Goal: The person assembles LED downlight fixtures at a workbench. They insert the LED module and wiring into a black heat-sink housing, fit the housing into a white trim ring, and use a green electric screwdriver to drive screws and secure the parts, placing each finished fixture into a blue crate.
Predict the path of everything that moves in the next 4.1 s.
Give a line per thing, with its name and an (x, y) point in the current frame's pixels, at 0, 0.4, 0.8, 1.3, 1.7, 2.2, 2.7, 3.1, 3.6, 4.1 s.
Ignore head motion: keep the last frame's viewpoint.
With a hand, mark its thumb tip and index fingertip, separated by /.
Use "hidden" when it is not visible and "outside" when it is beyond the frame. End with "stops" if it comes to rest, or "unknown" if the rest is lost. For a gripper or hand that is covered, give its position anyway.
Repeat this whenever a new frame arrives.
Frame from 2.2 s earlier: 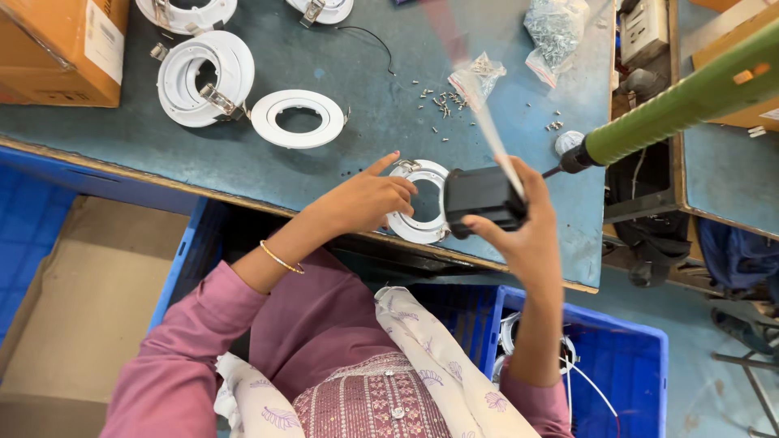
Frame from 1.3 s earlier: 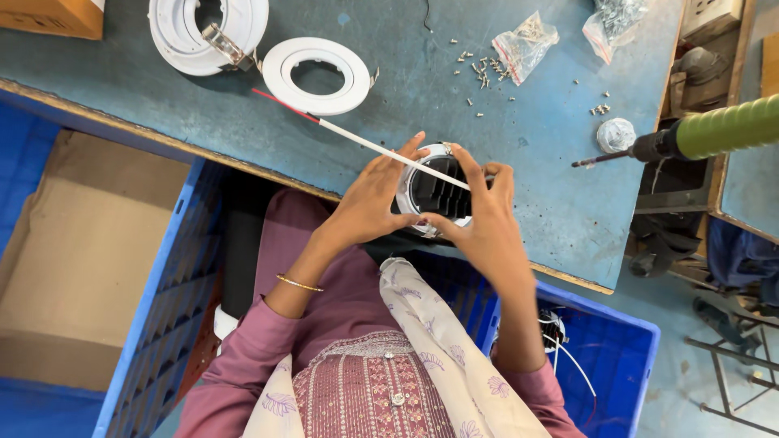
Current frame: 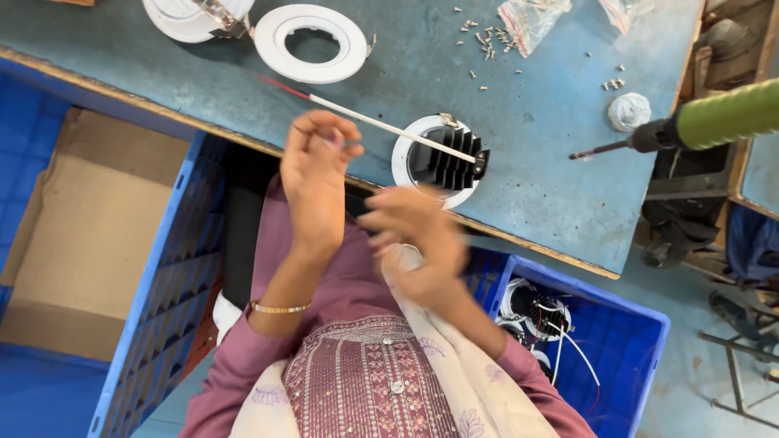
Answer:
left hand: (338, 142)/(332, 121) (268, 57)/(260, 48) (266, 54)/(264, 47) (266, 47)/(264, 41) (266, 45)/(263, 40) (269, 45)/(265, 39) (278, 44)/(270, 36) (281, 41)/(276, 35) (286, 43)/(281, 34) (293, 43)/(286, 34)
right hand: (387, 236)/(384, 206) (317, 273)/(301, 245) (322, 263)/(305, 228) (320, 271)/(305, 240) (324, 270)/(312, 245) (325, 269)/(313, 238) (323, 271)/(301, 241) (326, 274)/(309, 256) (328, 275)/(305, 255) (330, 272)/(315, 256)

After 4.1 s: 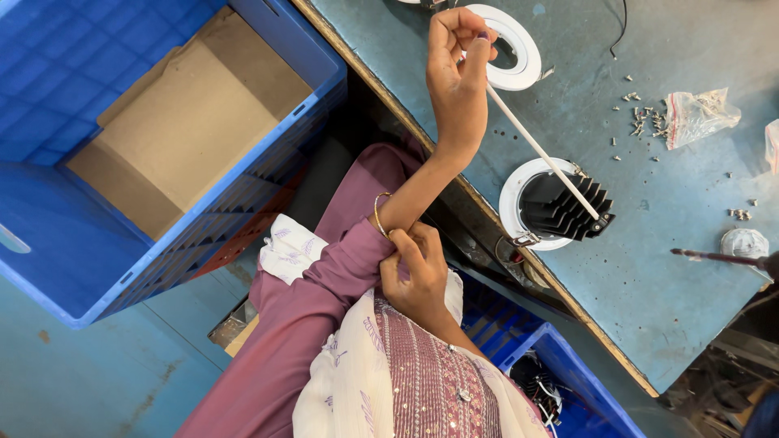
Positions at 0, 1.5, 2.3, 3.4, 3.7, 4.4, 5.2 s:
left hand: (482, 39)/(481, 29) (473, 17)/(470, 15) (486, 103)/(482, 99) (500, 305)/(505, 264) (504, 308)/(513, 259) (507, 308)/(520, 264) (519, 309)/(534, 276)
right hand: (394, 251)/(393, 231) (392, 252)/(411, 227) (509, 176)/(516, 159) (506, 177)/(544, 141) (510, 179)/(548, 148) (530, 178)/(568, 148) (544, 177)/(579, 150)

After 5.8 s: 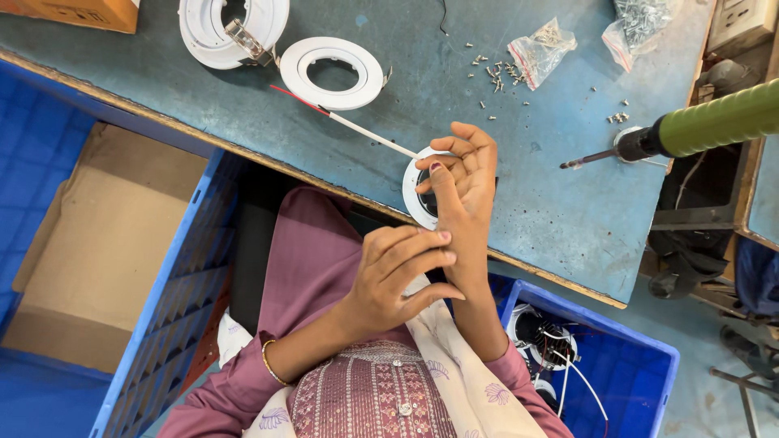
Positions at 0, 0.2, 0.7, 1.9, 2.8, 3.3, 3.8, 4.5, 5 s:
left hand: (455, 294)/(445, 261) (455, 297)/(442, 277) (427, 255)/(437, 222) (448, 266)/(437, 239) (429, 226)/(450, 220) (446, 256)/(450, 217) (429, 263)/(442, 218) (426, 269)/(440, 216) (429, 262)/(441, 216)
right hand: (437, 164)/(456, 129) (432, 171)/(451, 131) (420, 182)/(439, 134) (425, 184)/(441, 134) (437, 176)/(450, 140) (435, 171)/(455, 132) stops

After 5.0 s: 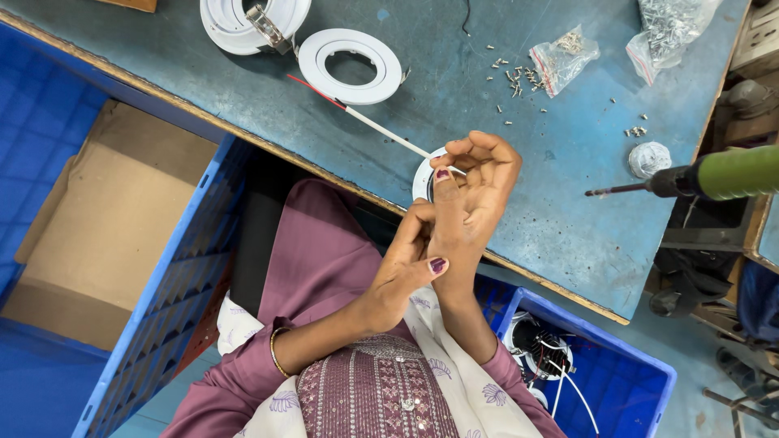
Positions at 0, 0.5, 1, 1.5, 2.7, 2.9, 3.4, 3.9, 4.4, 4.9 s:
black finned heat-sink housing with white cable: (502, 195) (502, 195) (502, 195) (502, 195) (502, 195) (502, 195) (472, 177) (474, 183) stops
white trim ring with spring clips: (425, 181) (425, 181) (425, 181) (425, 181) (425, 181) (425, 181) (463, 187) stops
green electric screwdriver: (728, 174) (728, 174) (728, 174) (728, 174) (728, 174) (728, 174) (728, 174) (728, 174) outside outside
small silver screw: hidden hidden hidden hidden hidden hidden hidden (576, 187) (613, 225) (583, 218)
left hand: (436, 264)/(451, 219) (428, 266)/(442, 227) (437, 286)/(452, 219) (436, 269)/(439, 242) (395, 171)/(391, 168) (419, 166)/(424, 150) (455, 226)/(480, 145) (455, 227)/(484, 158) stops
right hand: (443, 173)/(477, 137) (439, 176)/(469, 141) (439, 174)/(465, 138) (431, 195)/(439, 152) (517, 94)/(522, 91) (517, 93)/(523, 93) (531, 154)/(537, 138) (566, 188)/(563, 182) (600, 227)/(607, 219) (569, 225)/(578, 216)

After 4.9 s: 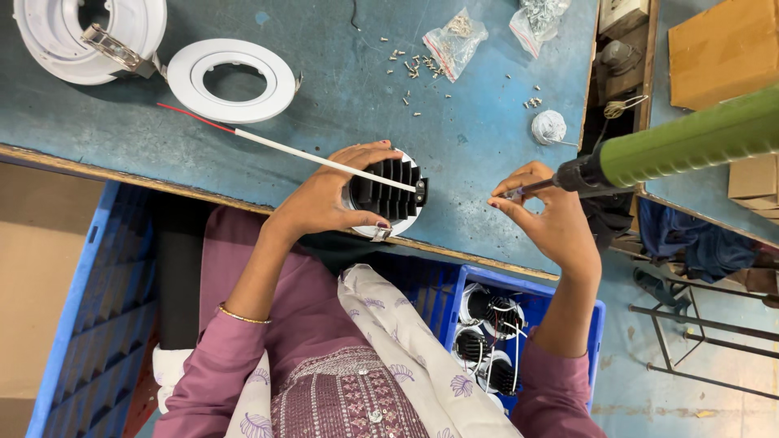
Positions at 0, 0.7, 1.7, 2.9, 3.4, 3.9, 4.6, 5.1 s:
green electric screwdriver: (676, 147) (663, 117) (597, 245) (564, 257) (641, 82) (634, 19) (668, 154) (661, 164)
small silver screw: (502, 195) (485, 171) (407, 221) hidden (454, 117) (454, 94) (418, 195) (414, 206)
left hand: (385, 229)/(399, 155) (386, 227)/(399, 156) (419, 177)/(427, 173) (404, 174)/(421, 169) (413, 179)/(425, 163) (359, 231)/(363, 201) (400, 222)/(401, 189) (398, 219)/(406, 205)
right hand: (491, 203)/(497, 193) (670, 163)/(664, 66) (693, 297)/(644, 185) (613, 296)/(593, 213) (752, 93)/(697, 37) outside outside outside

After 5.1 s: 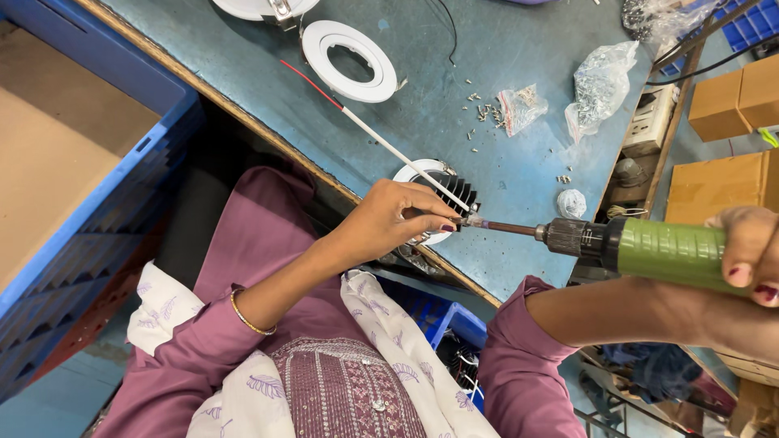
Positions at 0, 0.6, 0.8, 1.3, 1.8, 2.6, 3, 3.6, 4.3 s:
white trim ring with spring clips: (426, 200) (423, 217) (425, 213) (427, 209) (428, 212) (424, 198) (427, 196) (427, 204) (418, 215)
green electric screwdriver: (679, 252) (640, 295) (604, 283) (581, 277) (565, 278) (710, 270) (709, 275) (698, 297) (692, 285)
left hand: (446, 227)/(455, 217) (481, 183)/(475, 164) (494, 212)/(498, 210) (484, 214)/(497, 221) (487, 221)/(494, 221) (466, 260)/(435, 205) (478, 226)/(451, 171) (423, 206)/(481, 160) (448, 227)/(494, 182)
right hand: outside outside/(718, 282) (664, 338)/(644, 247) (613, 331)/(604, 236) (592, 327)/(582, 236) outside outside/(762, 275) outside/(735, 305) outside/(730, 295)

